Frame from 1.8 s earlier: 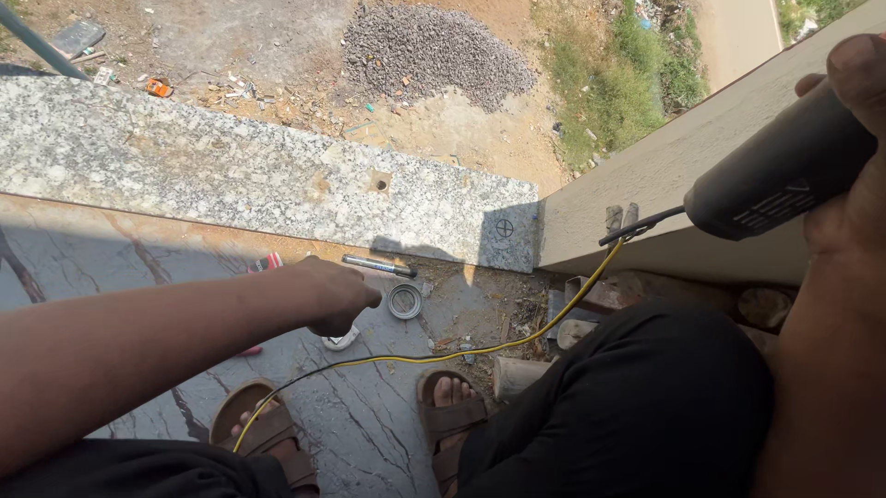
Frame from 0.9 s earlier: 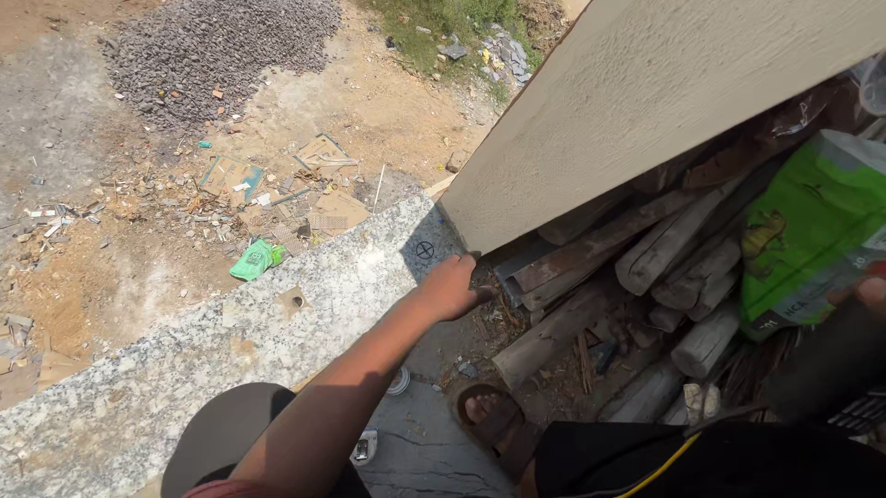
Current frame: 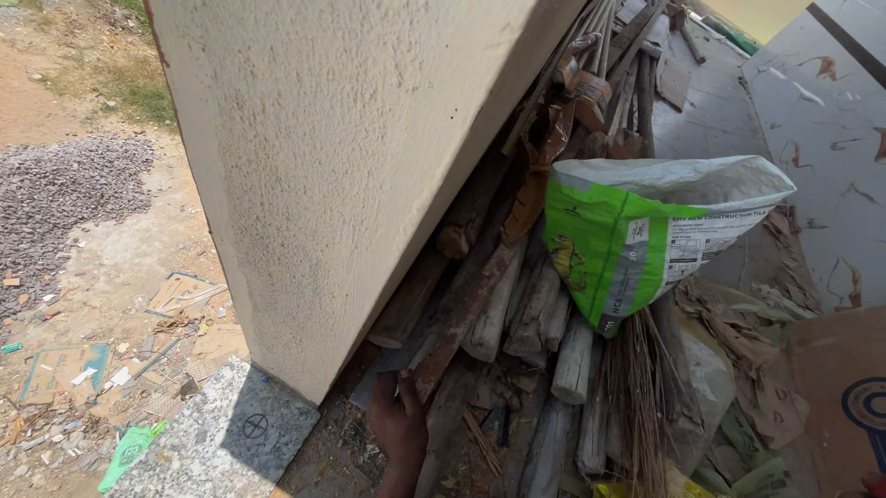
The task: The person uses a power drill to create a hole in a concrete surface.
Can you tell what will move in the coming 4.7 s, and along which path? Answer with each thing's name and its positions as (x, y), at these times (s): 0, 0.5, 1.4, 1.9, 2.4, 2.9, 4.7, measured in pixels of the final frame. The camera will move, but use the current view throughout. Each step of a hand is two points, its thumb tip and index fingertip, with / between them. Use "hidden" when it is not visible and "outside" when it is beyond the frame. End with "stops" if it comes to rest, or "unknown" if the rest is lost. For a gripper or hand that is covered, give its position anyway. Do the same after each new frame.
red and black angle grinder with core bit: hidden hidden (650, 434) outside outside outside (300, 481)
reddish-brown wooden plank: (478, 293) (487, 239) (462, 358) stops
left hand: (404, 373)/(404, 380) (436, 294)/(413, 282) outside outside outside outside unknown
right hand: (723, 390)/(711, 382) (710, 408)/(698, 398) (677, 380)/(646, 351) outside outside outside (272, 483)/(285, 456)

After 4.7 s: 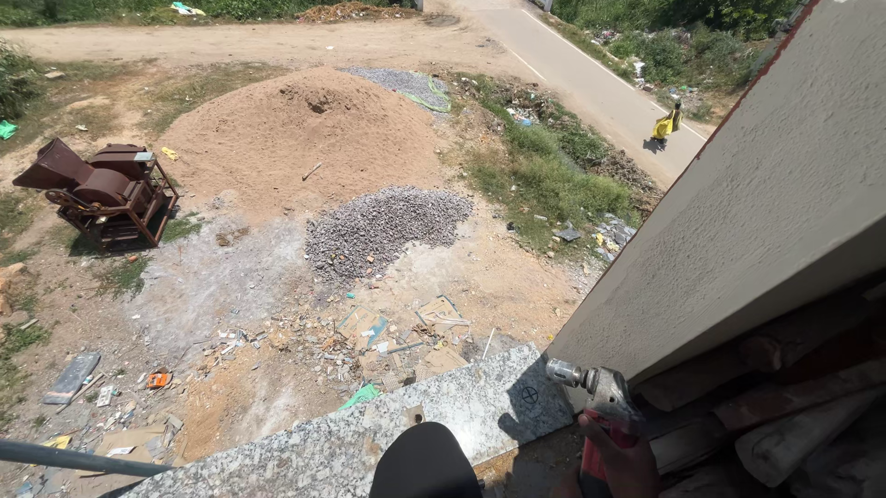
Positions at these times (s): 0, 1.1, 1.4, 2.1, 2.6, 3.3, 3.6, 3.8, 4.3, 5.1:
red and black angle grinder with core bit: (601, 436) (611, 441) (619, 459) (611, 458) (589, 428) (584, 422) stops
right hand: (585, 421)/(591, 414) (628, 420)/(622, 432) (633, 430)/(633, 434) (600, 435)/(603, 427) (561, 421)/(608, 391) (552, 423)/(593, 387) (550, 424)/(591, 386) stops

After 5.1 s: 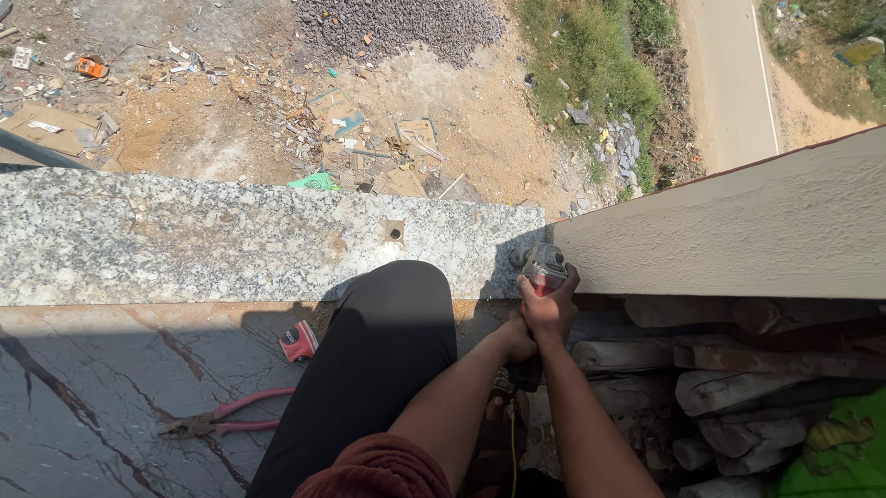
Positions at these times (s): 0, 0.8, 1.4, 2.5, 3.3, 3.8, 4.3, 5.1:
left hand: (546, 348)/(515, 318) (546, 347)/(529, 321) (546, 347)/(535, 324) (554, 350)/(531, 317) (547, 349)/(524, 320) (543, 348)/(535, 330) stops

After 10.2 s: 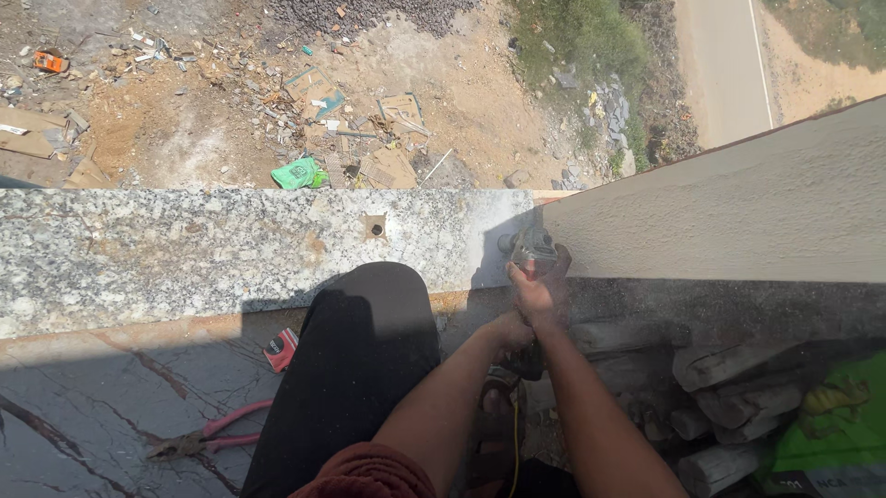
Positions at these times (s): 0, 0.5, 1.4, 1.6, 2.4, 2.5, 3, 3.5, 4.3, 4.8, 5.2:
red and black angle grinder with core bit: (530, 273) (528, 266) (520, 267) stops
left hand: (546, 337)/(548, 331) (546, 329)/(548, 325) (531, 330)/(536, 318) (532, 327)/(532, 317) (530, 325)/(529, 317) stops

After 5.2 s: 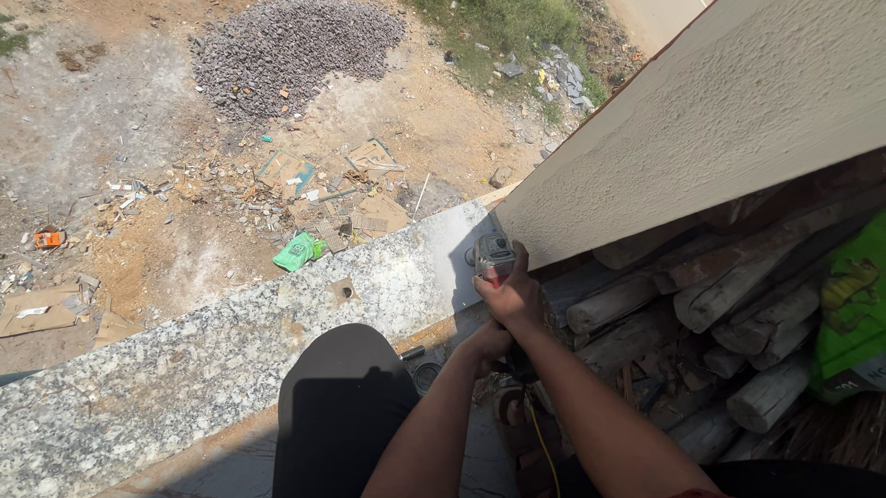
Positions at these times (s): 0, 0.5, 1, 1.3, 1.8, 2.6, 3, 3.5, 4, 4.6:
red and black angle grinder with core bit: (496, 278) (493, 276) (488, 275) (490, 276) (524, 276) (515, 272) (509, 268) (497, 269) stops
left hand: (530, 331)/(525, 321) (526, 329)/(528, 330) (525, 328)/(530, 324) (527, 327)/(527, 319) (553, 341)/(549, 315) (551, 333)/(527, 297) (553, 328)/(526, 291) (541, 327)/(527, 304) (533, 329)/(533, 319) (531, 322)/(533, 312)
right hand: (476, 282)/(518, 242) (473, 282)/(514, 240) (472, 282)/(513, 240) (472, 281)/(512, 240) (495, 280)/(548, 242) (487, 274)/(534, 229) (484, 273)/(524, 228) (478, 277)/(518, 231) stops

